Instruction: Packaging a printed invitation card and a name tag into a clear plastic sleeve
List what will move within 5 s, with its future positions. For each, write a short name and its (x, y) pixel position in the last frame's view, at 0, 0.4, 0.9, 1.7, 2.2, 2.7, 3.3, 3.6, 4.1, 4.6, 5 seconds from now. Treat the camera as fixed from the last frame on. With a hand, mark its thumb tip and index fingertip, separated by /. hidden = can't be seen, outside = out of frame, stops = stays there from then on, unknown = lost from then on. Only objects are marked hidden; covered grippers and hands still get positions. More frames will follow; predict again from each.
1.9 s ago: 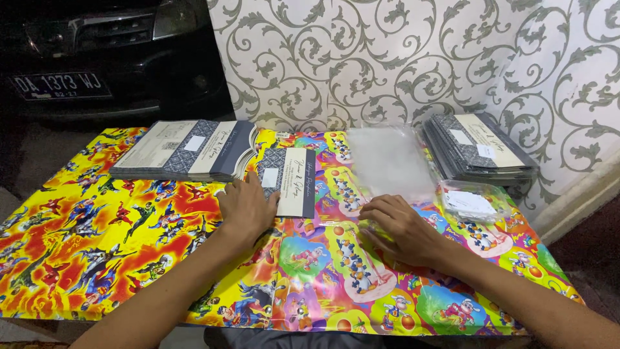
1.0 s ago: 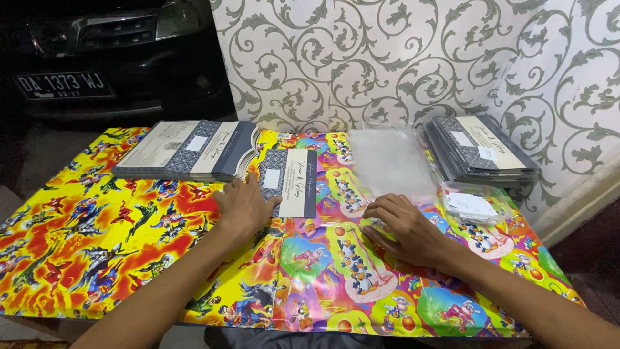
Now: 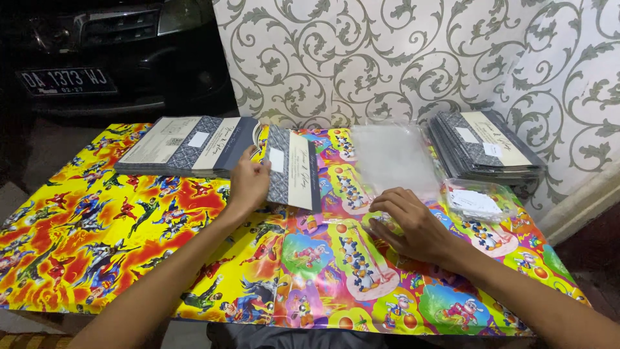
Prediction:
navy and cream invitation card: (290, 169) (298, 131) (353, 186) (358, 215) (357, 188) (361, 179) (367, 181) (391, 213) (430, 222) (430, 261) (426, 271)
left hand: (269, 165)/(271, 175) (269, 153)/(268, 143) (324, 197)/(322, 183) (340, 223)/(336, 226) (330, 202)/(326, 215) (331, 210)/(323, 217) (340, 224)/(331, 231) (346, 226)/(340, 241) (341, 203)/(343, 200) (345, 224)/(340, 213) (344, 219)/(340, 214)
right hand: (371, 222)/(369, 214) (404, 181)/(389, 180) (393, 197)/(383, 190) (386, 223)/(374, 210) (388, 201)/(384, 186) (392, 198)/(389, 184) (400, 187)/(391, 185) (405, 186)/(393, 179) (399, 198)/(392, 208) (395, 225)/(387, 236) (396, 226)/(388, 237)

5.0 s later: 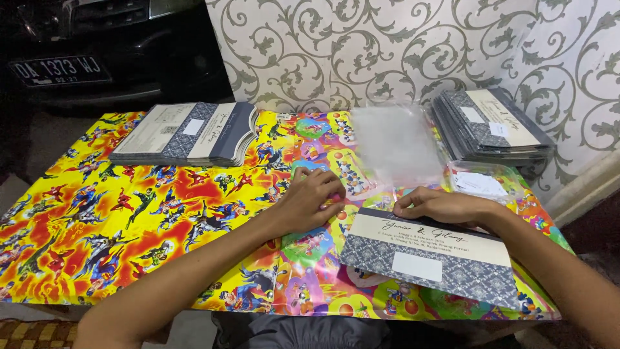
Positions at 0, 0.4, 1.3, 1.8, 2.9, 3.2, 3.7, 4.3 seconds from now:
navy and cream invitation card: (428, 255) (427, 255) (412, 258) (400, 260) (384, 256) (382, 250) (372, 244) (370, 245)
right hand: (397, 211)/(389, 222) (396, 212)/(390, 225) (400, 208)/(400, 217) (396, 210)/(399, 217) (396, 211)/(394, 222) (395, 209)/(394, 217) (388, 208)/(390, 217) (390, 222)/(404, 212)

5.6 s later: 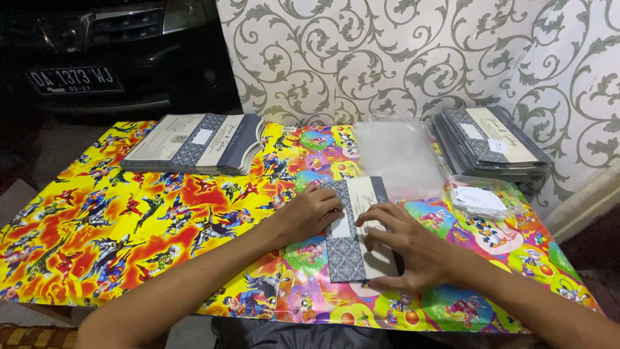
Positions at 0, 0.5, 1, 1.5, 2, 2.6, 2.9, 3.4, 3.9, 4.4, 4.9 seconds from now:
navy and cream invitation card: (360, 228) (355, 194) (352, 185) stops
right hand: (367, 286)/(367, 250) (369, 239)/(378, 234) (365, 236)/(363, 227) (368, 227)/(362, 218) (461, 179)/(474, 183) (453, 183)/(476, 182) (456, 191)/(477, 187) (470, 195)/(478, 203) (471, 197)/(472, 191) (417, 178)/(420, 179) (410, 185)/(398, 175)

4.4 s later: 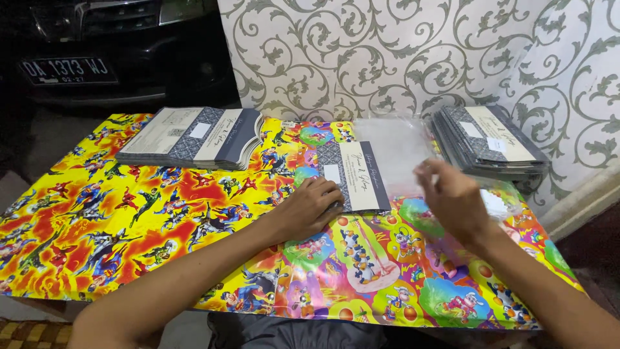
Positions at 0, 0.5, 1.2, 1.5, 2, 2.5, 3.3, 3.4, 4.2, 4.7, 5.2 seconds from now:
small white name tag: hidden (399, 181) (378, 196) (357, 212) (360, 211) (366, 204) (363, 200) (346, 184) (343, 178) (351, 175) (351, 177)
left hand: (342, 209)/(340, 207) (344, 209)/(342, 207) (345, 206)/(341, 206) (343, 203)/(340, 203) (343, 202)/(341, 203) (343, 204)/(341, 203) (344, 204)/(342, 204) (344, 205)/(342, 205) (328, 202)/(318, 204) (324, 194)/(325, 189) (326, 205)/(327, 193)
right hand: (417, 175)/(420, 176) (410, 182)/(399, 172) (389, 198)/(385, 182) (373, 217)/(366, 221) (368, 216)/(364, 215) (374, 226)/(381, 229) (377, 220)/(383, 217) (373, 227)/(367, 214) (385, 200)/(395, 190) (398, 200)/(406, 185) (391, 208)/(397, 197)

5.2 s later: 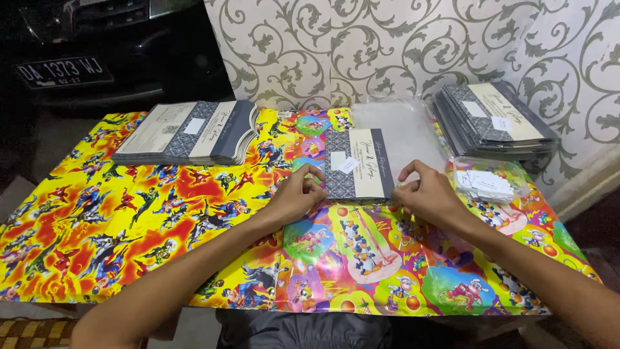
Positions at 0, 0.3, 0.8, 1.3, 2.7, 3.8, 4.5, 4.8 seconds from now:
navy and cream invitation card: (357, 165) (357, 164) (349, 155) (346, 159) (353, 166) stops
clear plastic sleeve: (357, 168) (357, 166) (349, 158) (346, 162) (353, 167) stops
small white name tag: (349, 166) (347, 166) (340, 151) (338, 155) (345, 163) (341, 168) stops
left hand: (325, 196)/(325, 184) (324, 193)/(320, 182) (314, 176)/(310, 170) (317, 192)/(313, 179) (336, 189)/(321, 187) (340, 204)/(339, 205) stops
right hand: (391, 196)/(398, 184) (397, 192)/(400, 177) (384, 185)/(400, 168) (382, 192)/(381, 182) (373, 203)/(372, 202) (367, 208)/(366, 203) (368, 209)/(370, 210) (368, 209)/(370, 209)

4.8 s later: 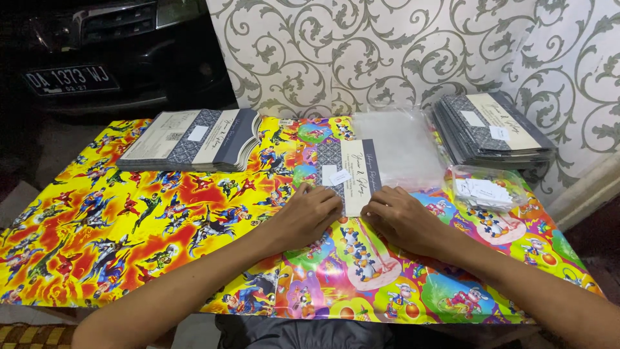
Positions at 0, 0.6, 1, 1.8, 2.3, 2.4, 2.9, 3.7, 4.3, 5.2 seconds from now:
right hand: (368, 217)/(370, 216) (369, 211)/(368, 211) (368, 213)/(367, 211) (370, 216)/(372, 215) (366, 213)/(368, 210) (367, 213)/(368, 210) (368, 212)/(367, 205) (364, 217)/(367, 206) (367, 217)/(368, 211) (371, 216)/(369, 203)

